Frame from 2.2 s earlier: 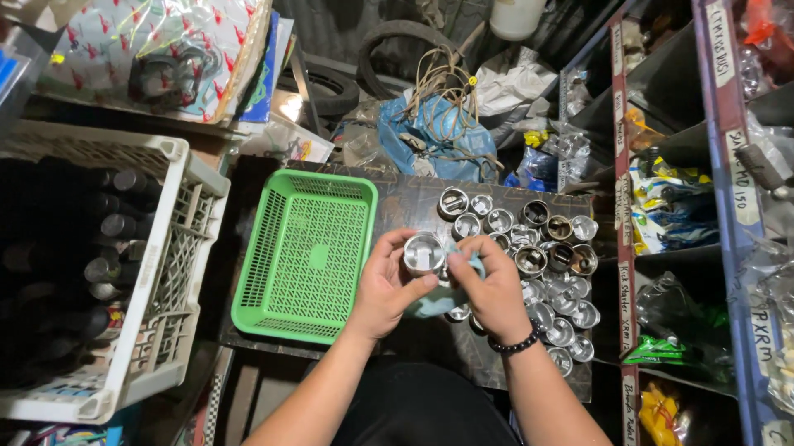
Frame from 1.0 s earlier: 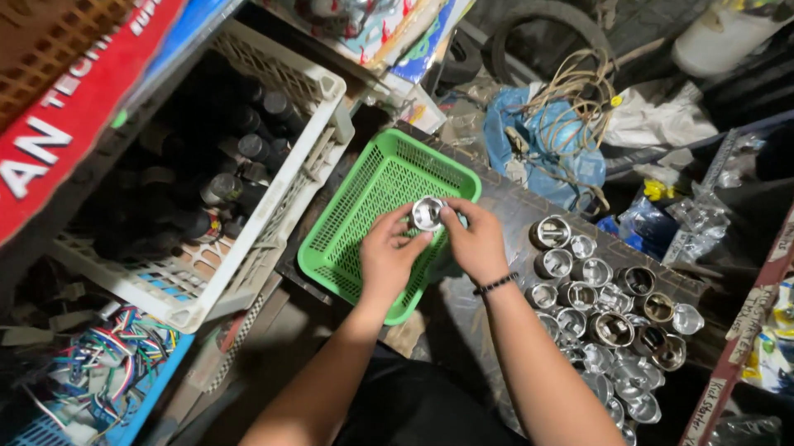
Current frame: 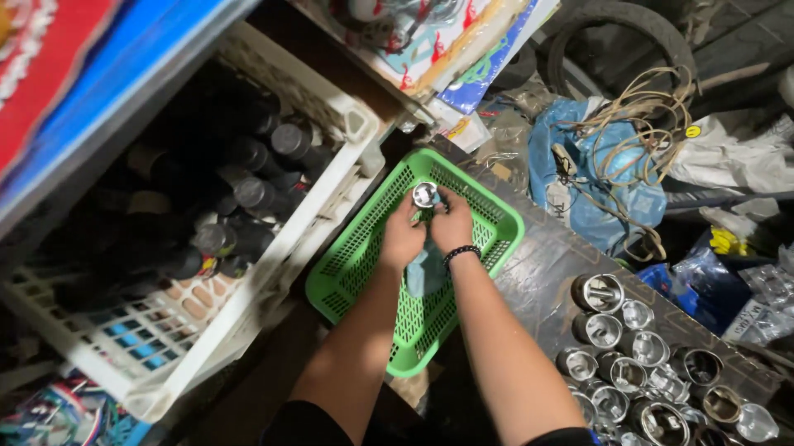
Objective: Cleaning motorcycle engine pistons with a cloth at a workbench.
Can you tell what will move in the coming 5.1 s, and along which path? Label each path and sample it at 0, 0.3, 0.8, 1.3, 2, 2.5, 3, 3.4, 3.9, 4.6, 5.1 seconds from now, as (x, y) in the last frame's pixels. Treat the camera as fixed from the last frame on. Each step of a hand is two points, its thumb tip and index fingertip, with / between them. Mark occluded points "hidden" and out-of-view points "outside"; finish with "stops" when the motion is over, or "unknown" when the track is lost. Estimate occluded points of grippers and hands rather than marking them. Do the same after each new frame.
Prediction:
silver metal piston: (426, 196) (418, 181) (412, 175) (374, 383) stops
silver metal piston: (581, 408) (581, 408) (581, 408) (581, 408) (581, 408) (581, 408) (581, 408) (581, 408) (574, 426) outside outside
light blue cloth: (424, 266) (419, 265) (415, 266) (413, 275) (420, 280) (454, 266) (546, 390) outside outside outside outside
left hand: (425, 226)/(411, 190) (415, 221)/(399, 187) (424, 216)/(406, 188) (417, 230)/(404, 202) (419, 235)/(417, 206) (451, 286)/(439, 257) (540, 410)/(532, 369) outside/(550, 401) outside/(557, 414) outside/(586, 426) outside
right hand: (439, 205)/(438, 190) (429, 203)/(429, 186) (419, 207)/(422, 186) (417, 220)/(421, 199) (421, 225)/(423, 202) (460, 274)/(458, 248) (552, 404)/(551, 369) outside/(600, 417) outside/(585, 431) outside/(620, 444) outside

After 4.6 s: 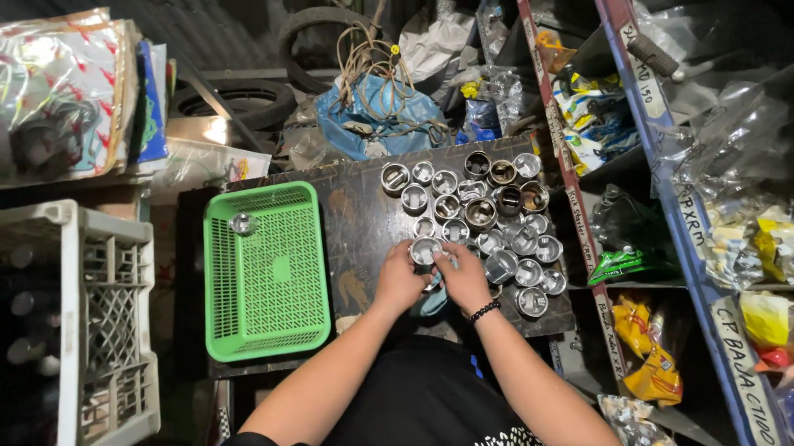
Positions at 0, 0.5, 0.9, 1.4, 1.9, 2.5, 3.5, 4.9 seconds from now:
silver metal piston: (424, 253) (441, 243) (449, 248) (440, 235) (419, 168) (414, 207) (449, 172) (454, 198)
light blue cloth: (433, 297) (461, 269) (469, 244) (456, 258) (441, 190) (430, 250) (467, 203) (472, 243)
left hand: (430, 278)/(410, 243) (453, 264)/(426, 229) (470, 267)/(445, 231) (460, 259)/(435, 219) (440, 187)/(411, 142) (432, 229)/(410, 182) (476, 191)/(446, 147) (471, 215)/(449, 173)
right hand: (437, 255)/(441, 249) (477, 222)/(470, 220) (473, 254)/(471, 210) (465, 236)/(463, 230) (455, 163)/(446, 159) (441, 192)/(444, 180) (476, 186)/(479, 172) (490, 196)/(487, 193)

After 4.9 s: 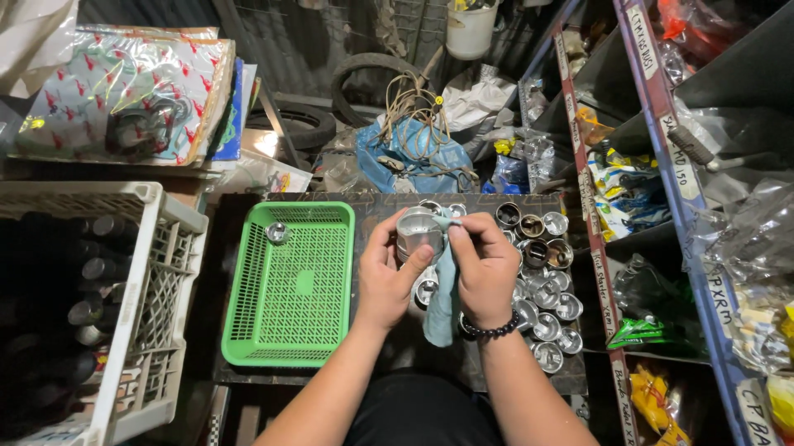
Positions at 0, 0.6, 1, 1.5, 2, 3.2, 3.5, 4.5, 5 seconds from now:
silver metal piston: (419, 234) (417, 236) (420, 240) (420, 233) (422, 232) (404, 228) (399, 229) (366, 238) (373, 241)
light blue cloth: (443, 279) (443, 275) (442, 272) (437, 280) (440, 278) (427, 271) (428, 266) (400, 260) (407, 255)
left hand: (437, 251)/(410, 211) (436, 253)/(410, 211) (440, 258)/(420, 213) (424, 243)/(415, 205) (434, 246)/(416, 201) (413, 248)/(389, 210) (408, 249)/(385, 213) (360, 240)/(348, 221) (386, 255)/(346, 228)
right hand: (453, 230)/(449, 227) (445, 244)/(432, 225) (430, 237)/(428, 245) (471, 218)/(447, 240) (460, 215)/(443, 239) (431, 235)/(432, 234) (421, 241)/(424, 235) (397, 244)/(398, 240) (406, 243)/(407, 235)

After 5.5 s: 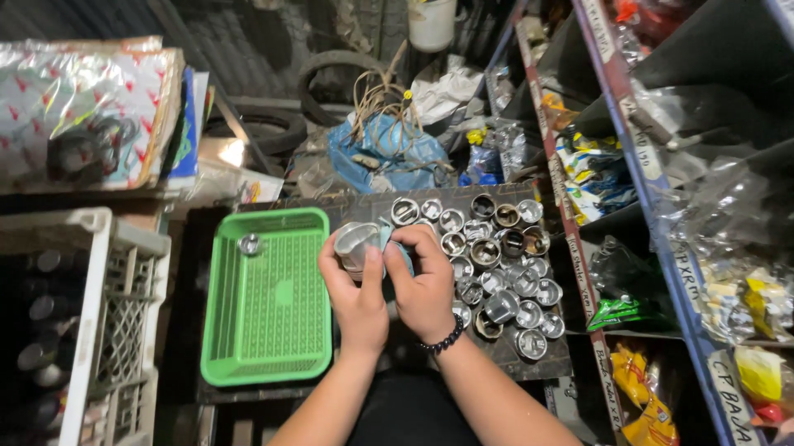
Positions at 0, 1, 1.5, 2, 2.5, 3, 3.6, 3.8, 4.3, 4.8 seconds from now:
silver metal piston: (357, 247) (358, 256) (365, 258) (363, 259) (359, 259) (365, 262) (361, 261) (364, 263) (360, 262) (346, 262)
light blue cloth: (395, 254) (389, 266) (396, 268) (391, 272) (388, 264) (392, 263) (391, 269) (393, 271) (389, 270) (367, 255)
left hand: (381, 251)/(344, 233) (378, 261)/(344, 236) (380, 264)/(350, 239) (376, 265)/(351, 240) (373, 266)/(349, 242) (376, 271)/(353, 244) (376, 267)/(352, 241) (378, 269)/(355, 241) (369, 270)/(345, 242) (355, 276)/(337, 245)
right hand: (389, 245)/(387, 240) (389, 248)/(388, 245) (392, 246)/(392, 243) (385, 258)/(385, 254) (378, 263)/(380, 256) (389, 257)/(392, 253) (384, 260)/(386, 257) (394, 250)/(395, 249) (383, 255)/(387, 253) (365, 274)/(369, 267)

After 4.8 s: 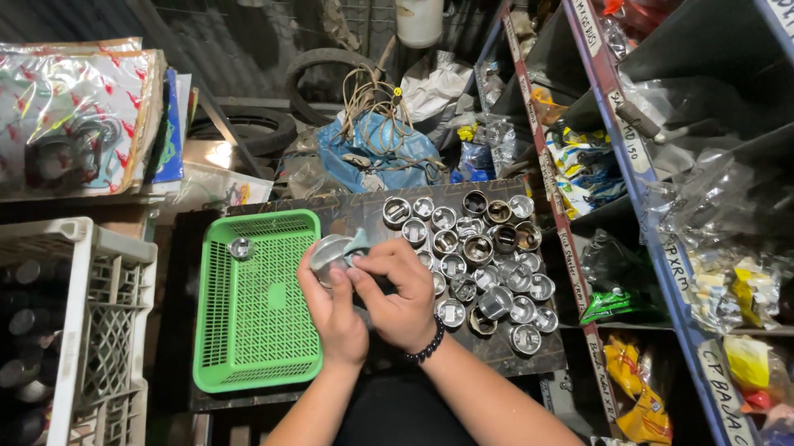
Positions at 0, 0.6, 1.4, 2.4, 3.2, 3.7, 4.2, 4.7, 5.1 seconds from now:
silver metal piston: (330, 259) (355, 266) (349, 274) (350, 283) (333, 275) (332, 275) (347, 266) (345, 258) (342, 259)
light blue cloth: (350, 251) (381, 273) (396, 274) (374, 278) (368, 302) (376, 279) (386, 263) (375, 231) (375, 267)
left hand: (339, 272)/(321, 242) (352, 276)/(340, 244) (322, 272)/(344, 240) (322, 275)/(350, 246) (309, 267)/(335, 238) (316, 266)/(335, 237) (324, 258)/(344, 232) (321, 254)/(334, 227) (317, 256)/(329, 230)
right hand: (349, 270)/(352, 263) (379, 249)/(380, 246) (398, 243)/(397, 247) (375, 282)/(370, 275) (375, 275)/(375, 272) (372, 272)/(388, 260) (387, 243)/(396, 239) (373, 261)/(394, 224) (360, 267)/(365, 264)

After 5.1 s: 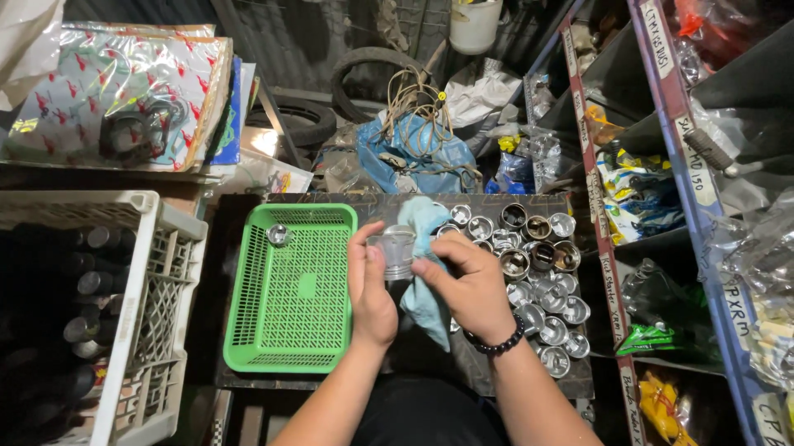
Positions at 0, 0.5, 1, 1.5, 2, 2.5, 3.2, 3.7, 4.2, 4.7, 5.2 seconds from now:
silver metal piston: (395, 254) (387, 256) (396, 261) (393, 261) (405, 258) (400, 259) (400, 267) (409, 262) (414, 260) (411, 254) (394, 248)
light blue cloth: (427, 266) (422, 256) (437, 288) (437, 284) (457, 290) (434, 257) (424, 274) (426, 288) (427, 291) (436, 272) (430, 253)
left hand: (373, 249)/(384, 224) (373, 249)/(382, 226) (370, 250)/(394, 225) (367, 250)/(394, 220) (394, 262)/(398, 229) (378, 269)/(380, 221) (368, 261)/(397, 243) (375, 242)/(400, 240) (387, 249)/(404, 238) (378, 237)/(401, 224) (379, 236)/(386, 227)
right hand: (412, 265)/(417, 262) (414, 282)/(411, 268) (423, 268)/(429, 262) (443, 270)/(424, 269) (484, 240)/(467, 240) (423, 286)/(417, 267) (434, 283)/(420, 275) (439, 271)/(424, 252) (444, 266)/(430, 270) (431, 259)/(433, 250) (428, 272)/(424, 298)

